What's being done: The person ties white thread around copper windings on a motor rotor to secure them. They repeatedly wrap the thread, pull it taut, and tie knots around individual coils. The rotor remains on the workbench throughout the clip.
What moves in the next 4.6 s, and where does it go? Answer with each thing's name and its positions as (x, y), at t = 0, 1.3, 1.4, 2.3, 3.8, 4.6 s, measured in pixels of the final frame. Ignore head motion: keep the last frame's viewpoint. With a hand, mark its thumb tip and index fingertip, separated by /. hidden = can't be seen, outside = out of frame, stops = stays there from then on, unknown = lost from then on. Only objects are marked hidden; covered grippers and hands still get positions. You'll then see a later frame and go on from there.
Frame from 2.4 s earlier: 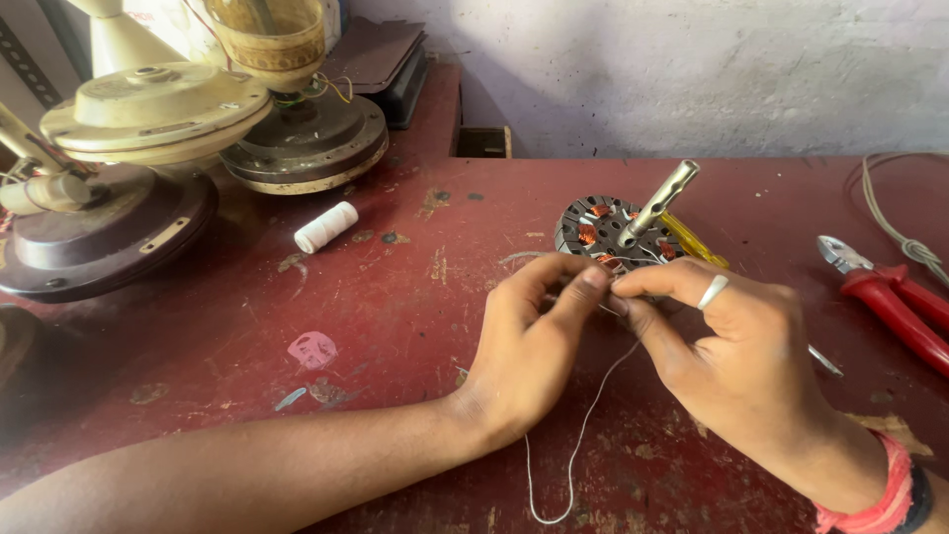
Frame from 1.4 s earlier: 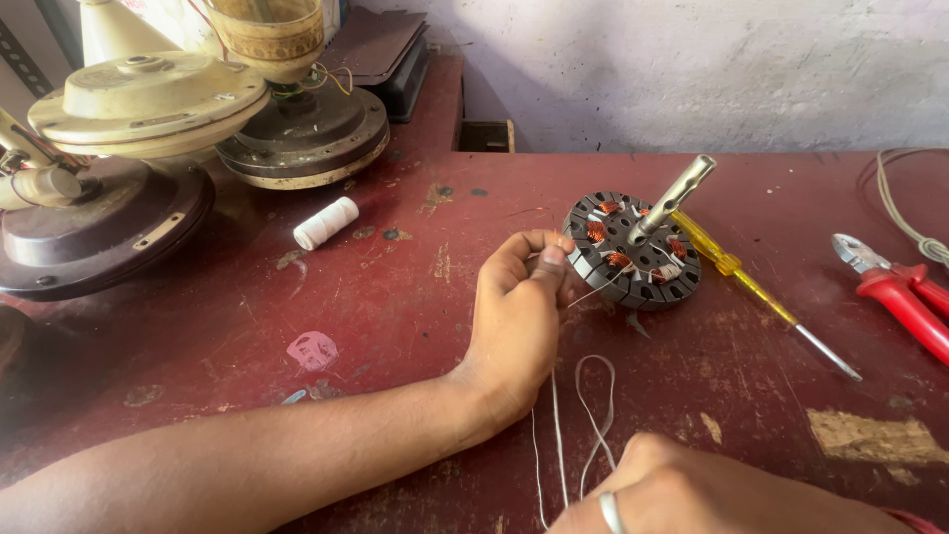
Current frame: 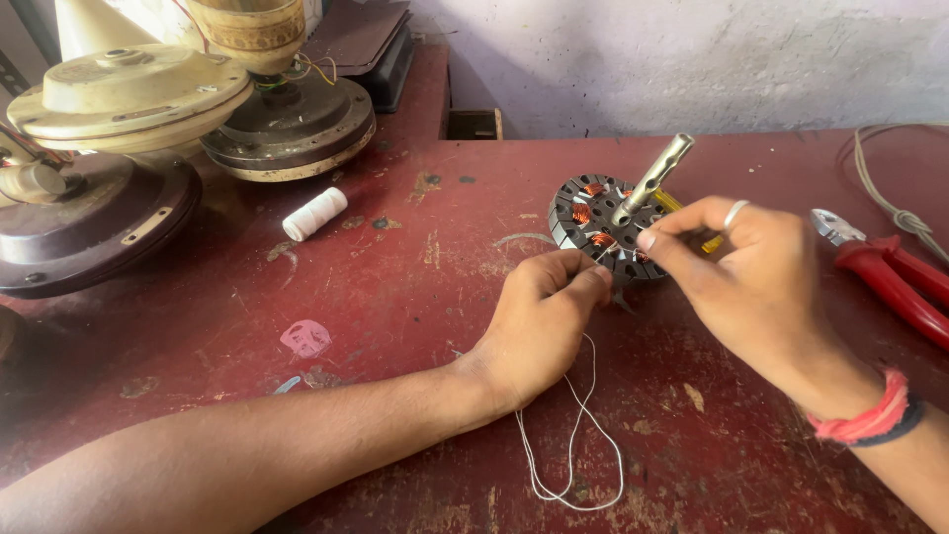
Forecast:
motor rotor with copper windings: (609, 227) (631, 246) (640, 243) (658, 239) stops
white thread: (575, 423) (585, 460) (592, 456) (616, 415) (627, 414) (583, 363)
left hand: (603, 271)/(609, 301) (567, 251)/(580, 282) (577, 250)/(587, 284) (612, 232)/(613, 278) (594, 199)/(611, 227) (617, 223)/(603, 245)
right hand: (656, 236)/(661, 230) (605, 318)/(587, 298) (616, 324)/(597, 306) (675, 347)/(676, 326) (671, 338)/(677, 320) (668, 364)/(660, 347)

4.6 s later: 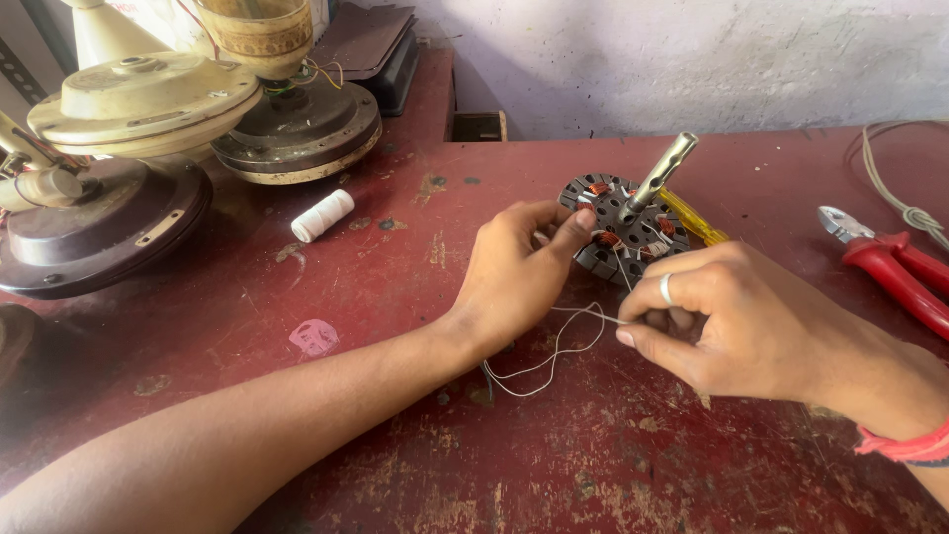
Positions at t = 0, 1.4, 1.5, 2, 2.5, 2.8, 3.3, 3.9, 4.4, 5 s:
motor rotor with copper windings: (623, 227) (618, 228) (624, 228) (626, 223) (604, 233) (615, 240) (648, 235) (643, 210) (657, 220) (654, 226)
white thread: (558, 344) (595, 330) (603, 330) (604, 341) (584, 357) (597, 364) (662, 316) (650, 299) (635, 324) (606, 355)
left hand: (586, 216)/(577, 237) (621, 257)/(606, 279) (628, 249)/(610, 282) (632, 274)/(605, 292) (617, 297)/(586, 311) (624, 310)/(591, 325) (642, 309)/(623, 311) (632, 299)/(646, 221) (605, 266)/(624, 224) (590, 242)/(591, 221)
right hand: (633, 344)/(628, 329) (645, 218)/(647, 215) (648, 223)/(652, 221) (645, 236)/(653, 229) (623, 243)/(612, 223) (637, 247)/(640, 238) (713, 246)/(712, 246) (662, 266)/(650, 245) (662, 274)/(642, 253) (616, 310)/(615, 274)

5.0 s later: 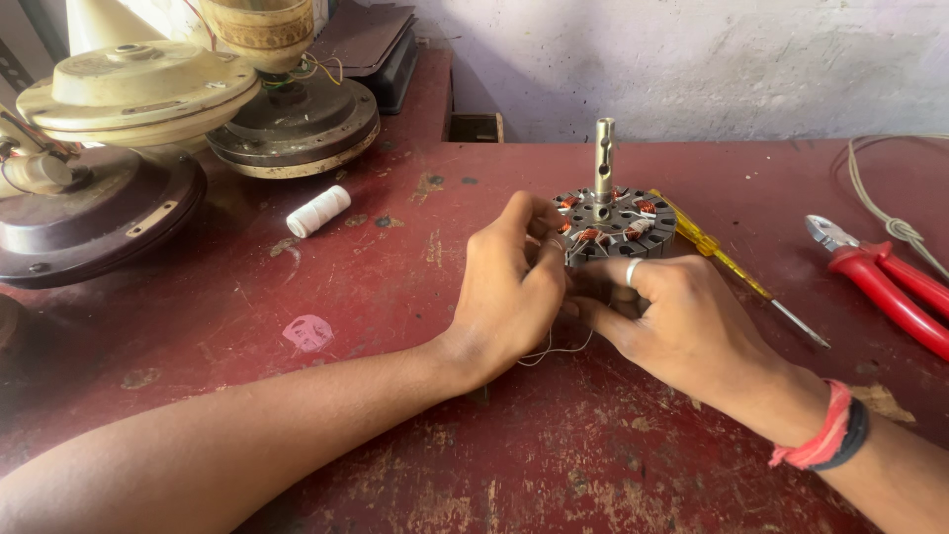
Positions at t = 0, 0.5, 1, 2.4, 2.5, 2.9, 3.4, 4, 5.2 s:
motor rotor with copper windings: (611, 230) (613, 224) (597, 222) (597, 222) (597, 222) (597, 222) (597, 222) (597, 222) (661, 235)
white thread: (564, 347) (564, 337) (539, 388) (573, 442) (596, 260) (567, 320) (566, 386) (542, 437) (545, 416)
left hand: (552, 243)/(554, 224) (547, 222)/(546, 206) (588, 286)/(578, 255) (584, 298)/(584, 281) (609, 340)/(609, 325) (535, 247)/(543, 262) (591, 280)/(588, 280) (579, 299)/(597, 313) (622, 266)/(642, 248)
right hand: (574, 306)/(575, 274) (587, 306)/(598, 308) (600, 514)/(636, 484) (670, 397)/(673, 365) (672, 314)/(662, 282) (580, 390)/(586, 376) (581, 504)/(585, 477) (640, 301)/(622, 282) (583, 433)/(582, 435)

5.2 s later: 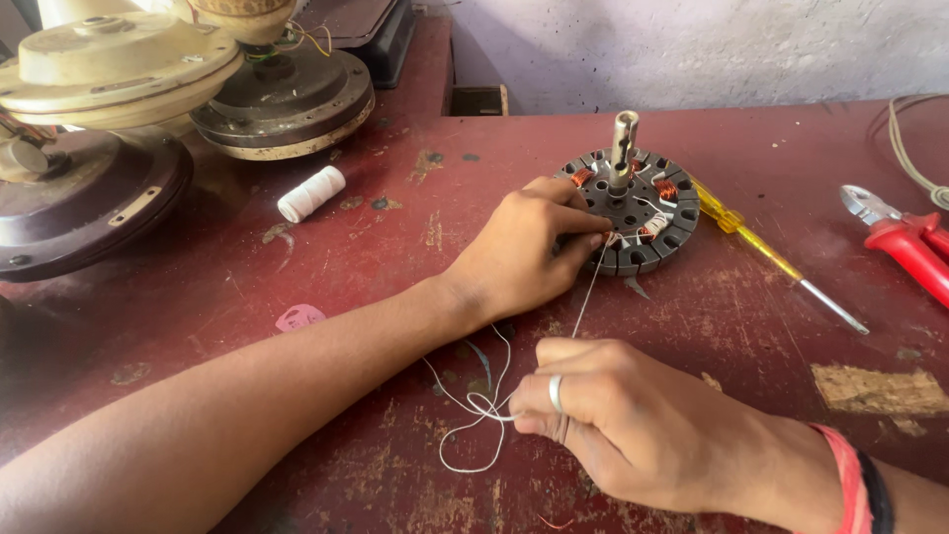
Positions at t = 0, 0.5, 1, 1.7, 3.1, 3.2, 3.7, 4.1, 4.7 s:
motor rotor with copper windings: (629, 211) (628, 213) (633, 219) (652, 217) (699, 202) (703, 201) stops
white thread: (486, 408) (472, 404) (465, 412) (507, 435) (570, 417) (574, 416) (590, 395) (595, 402) (576, 403)
left hand: (588, 244)/(609, 225) (590, 248)/(602, 232) (596, 247)/(605, 235) (724, 157)/(674, 108) (686, 235)/(717, 145) (694, 235)/(722, 146) (698, 234)/(724, 146) (706, 229)/(727, 147) (694, 225)/(717, 150)
right hand: (525, 426)/(527, 427) (494, 405)/(509, 415) (489, 428)/(502, 431) (560, 431)/(569, 436) (618, 425)/(631, 438) (622, 428)/(640, 441) (665, 428)/(667, 430) (659, 428)/(661, 431) (620, 421)/(640, 435)

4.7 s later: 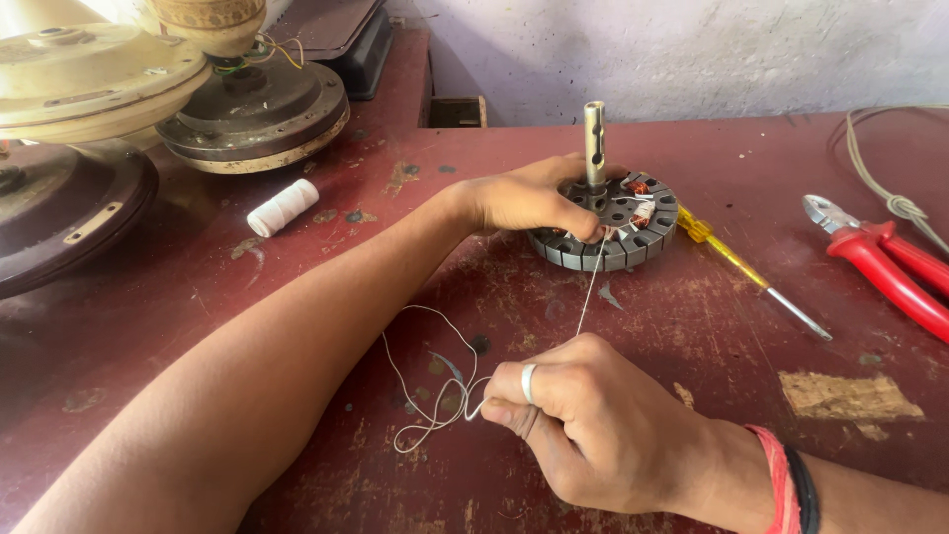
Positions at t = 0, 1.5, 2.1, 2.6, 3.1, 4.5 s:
motor rotor with copper windings: (603, 218) (653, 257) stops
white thread: (457, 398) (473, 430) (429, 390) outside (362, 206) (627, 329)
left hand: (590, 239)/(620, 170) (607, 180)/(567, 126) (657, 118)/(635, 159) unknown
right hand: (492, 412)/(511, 425) (569, 400)/(585, 401) outside/(885, 192) (857, 135)/(824, 190) (755, 272)/(751, 310) outside

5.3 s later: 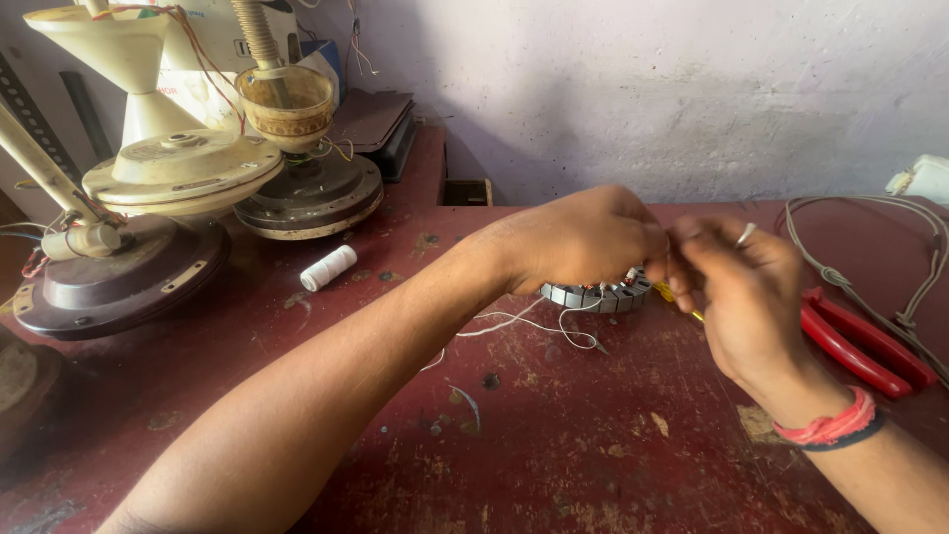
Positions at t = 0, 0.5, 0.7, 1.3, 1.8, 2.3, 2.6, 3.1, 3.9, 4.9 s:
white thread: (549, 323) (556, 323) (563, 325) (570, 322) (573, 326) (563, 319) (553, 319) (540, 326) (528, 317) (536, 317)
left hand: (686, 245)/(678, 287) (670, 244)/(642, 281) (652, 265)/(626, 292) (663, 248)/(639, 277) (656, 259)/(644, 283) (659, 255)/(640, 291) (654, 261)/(627, 295) (657, 237)/(641, 284) (531, 253)/(534, 269) (556, 259)/(571, 274)
right hand: (696, 226)/(673, 238) (676, 236)/(666, 243) (680, 230)/(680, 236) (674, 244)/(664, 261) (716, 211)/(714, 219) (670, 246)/(672, 240) (661, 258)/(676, 244) (664, 248)/(666, 243) (623, 261)/(626, 258) (600, 265)/(600, 262)

